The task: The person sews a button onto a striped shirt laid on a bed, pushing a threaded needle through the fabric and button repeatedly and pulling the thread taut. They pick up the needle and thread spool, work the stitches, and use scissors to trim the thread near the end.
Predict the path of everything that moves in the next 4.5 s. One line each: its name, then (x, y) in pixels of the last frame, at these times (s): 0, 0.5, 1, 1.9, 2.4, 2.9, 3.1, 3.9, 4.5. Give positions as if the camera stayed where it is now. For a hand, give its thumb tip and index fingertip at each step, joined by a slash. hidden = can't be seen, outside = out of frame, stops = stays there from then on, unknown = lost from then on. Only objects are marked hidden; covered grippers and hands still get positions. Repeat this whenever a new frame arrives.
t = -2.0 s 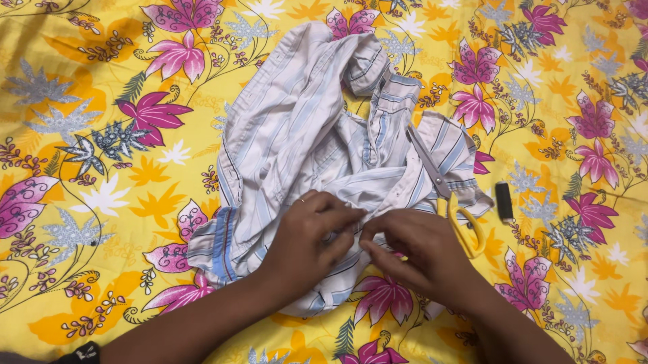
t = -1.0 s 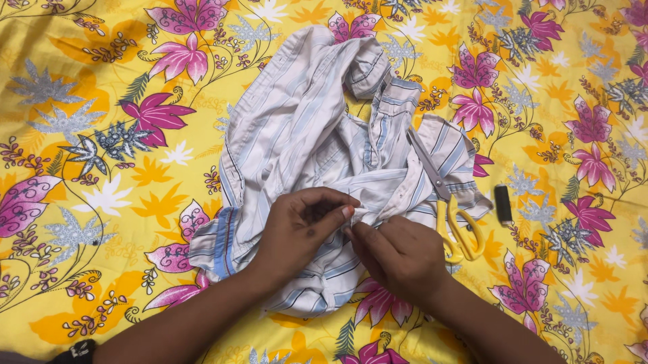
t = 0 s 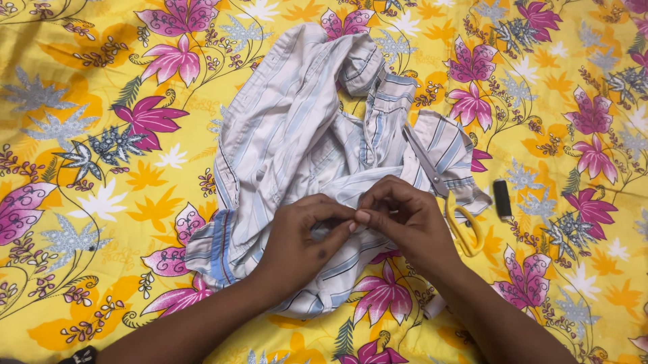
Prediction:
threaded sewing needle: (356, 218) (364, 226) (361, 227) (360, 223) (356, 215) (362, 205) (364, 199) (369, 195) (372, 192)
left hand: (353, 228)/(357, 218) (354, 229)/(357, 223) (351, 230)/(355, 226) (350, 229)/(353, 226) (345, 222)/(351, 220) (347, 235)/(353, 220) (347, 235)/(354, 221) (336, 211)/(341, 198) (348, 218)/(351, 203)
right hand: (361, 218)/(364, 211) (400, 144)/(398, 145) (388, 160)/(394, 160) (392, 159)/(400, 154) (366, 214)/(353, 205) (368, 202)/(373, 202) (371, 195)/(379, 194) (359, 239)/(366, 234) (379, 179)/(380, 189)

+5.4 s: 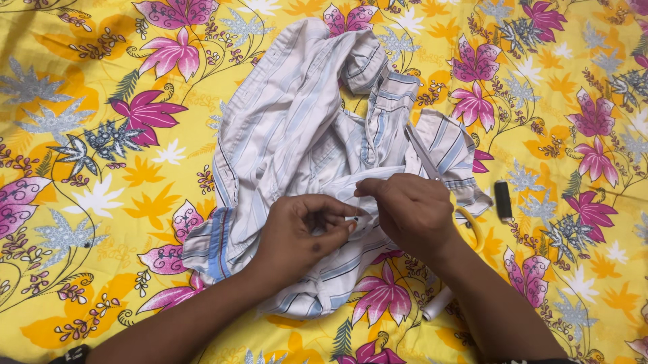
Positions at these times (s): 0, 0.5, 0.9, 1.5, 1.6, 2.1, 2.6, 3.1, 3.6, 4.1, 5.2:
yellow-handled scissors: (442, 189) (442, 189) (442, 189) (442, 189) (442, 189) (506, 215) (445, 265) (441, 260) (425, 252) (462, 259) (475, 215)
left hand: (349, 231)/(357, 218) (355, 231)/(357, 215) (356, 228)/(357, 217) (349, 217)/(350, 215) (349, 216)/(351, 216) (341, 202)/(345, 207) (338, 200)/(339, 201) (339, 201)/(337, 198) (346, 210)/(343, 206) (335, 197)/(332, 197) (331, 197)/(331, 198)
right hand: (383, 189)/(364, 185) (370, 188)/(370, 184) (357, 200)/(363, 195) (440, 194)/(441, 183) (443, 228)/(451, 217) (513, 254)/(503, 223) (505, 332)/(490, 277) (496, 328)/(489, 274) (476, 321)/(468, 268) (522, 325)/(506, 266) (341, 208)/(349, 181)

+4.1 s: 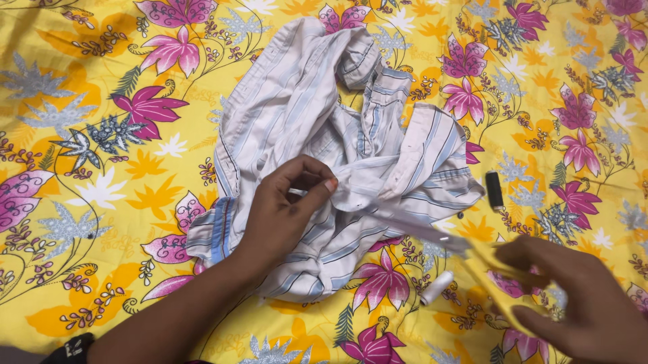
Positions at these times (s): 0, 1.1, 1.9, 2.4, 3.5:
yellow-handled scissors: (457, 246) (468, 193) stops
threaded sewing needle: hidden (338, 180) (355, 186) hidden (354, 172)
left hand: (334, 187)/(330, 187) (331, 185)/(330, 186) (350, 204)/(355, 152) (366, 224)/(369, 158) (336, 189)/(334, 193)
right hand: (515, 307)/(499, 251) (340, 194)/(348, 167) (363, 187)/(373, 167) (359, 193)/(362, 179) (374, 173)/(366, 163)

